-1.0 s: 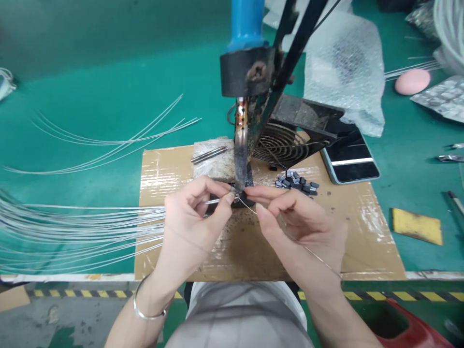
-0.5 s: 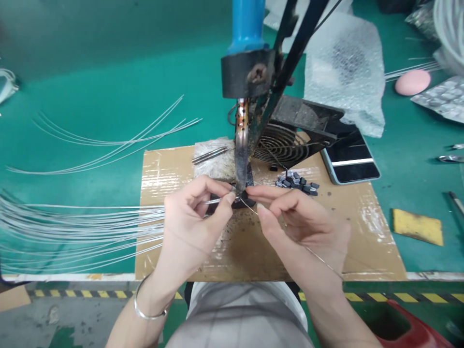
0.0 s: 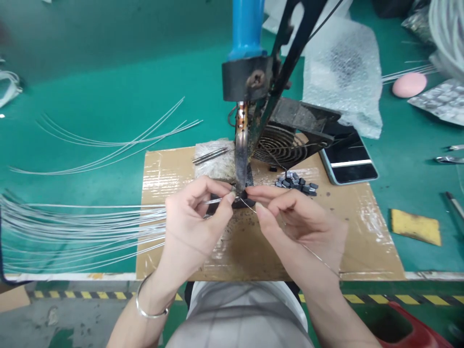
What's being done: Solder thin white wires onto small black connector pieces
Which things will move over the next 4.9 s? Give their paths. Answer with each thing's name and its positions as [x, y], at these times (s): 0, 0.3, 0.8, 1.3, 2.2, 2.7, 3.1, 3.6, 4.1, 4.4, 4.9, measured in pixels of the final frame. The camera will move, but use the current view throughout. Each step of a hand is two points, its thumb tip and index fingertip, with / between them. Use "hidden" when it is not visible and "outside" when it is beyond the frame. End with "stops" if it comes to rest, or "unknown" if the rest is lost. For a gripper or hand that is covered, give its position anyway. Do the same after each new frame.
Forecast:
silver solder wire: [295, 240] [295, 240] [294, 241] [294, 242] [293, 242] [291, 242] [291, 243] [289, 244] stops
right hand: [255, 210]/[266, 228] [256, 209]/[265, 227] [253, 209]/[263, 227] [254, 209]/[263, 226] [255, 208]/[262, 225] [253, 210]/[260, 226] [254, 211]/[259, 226] [253, 210]/[258, 226] stops

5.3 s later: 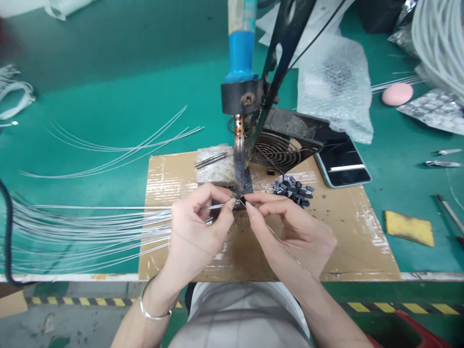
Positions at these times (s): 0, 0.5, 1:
thin white wire: [138, 208] [138, 209] [114, 215]
small black connector: [242, 200] [243, 201] [214, 208]
silver solder wire: [281, 243] [282, 245] [337, 238]
left hand: [232, 204]/[232, 211] [234, 205]/[234, 212] [205, 205]/[207, 213]
right hand: [250, 211]/[252, 222] [249, 213]/[252, 226] [301, 199]/[306, 210]

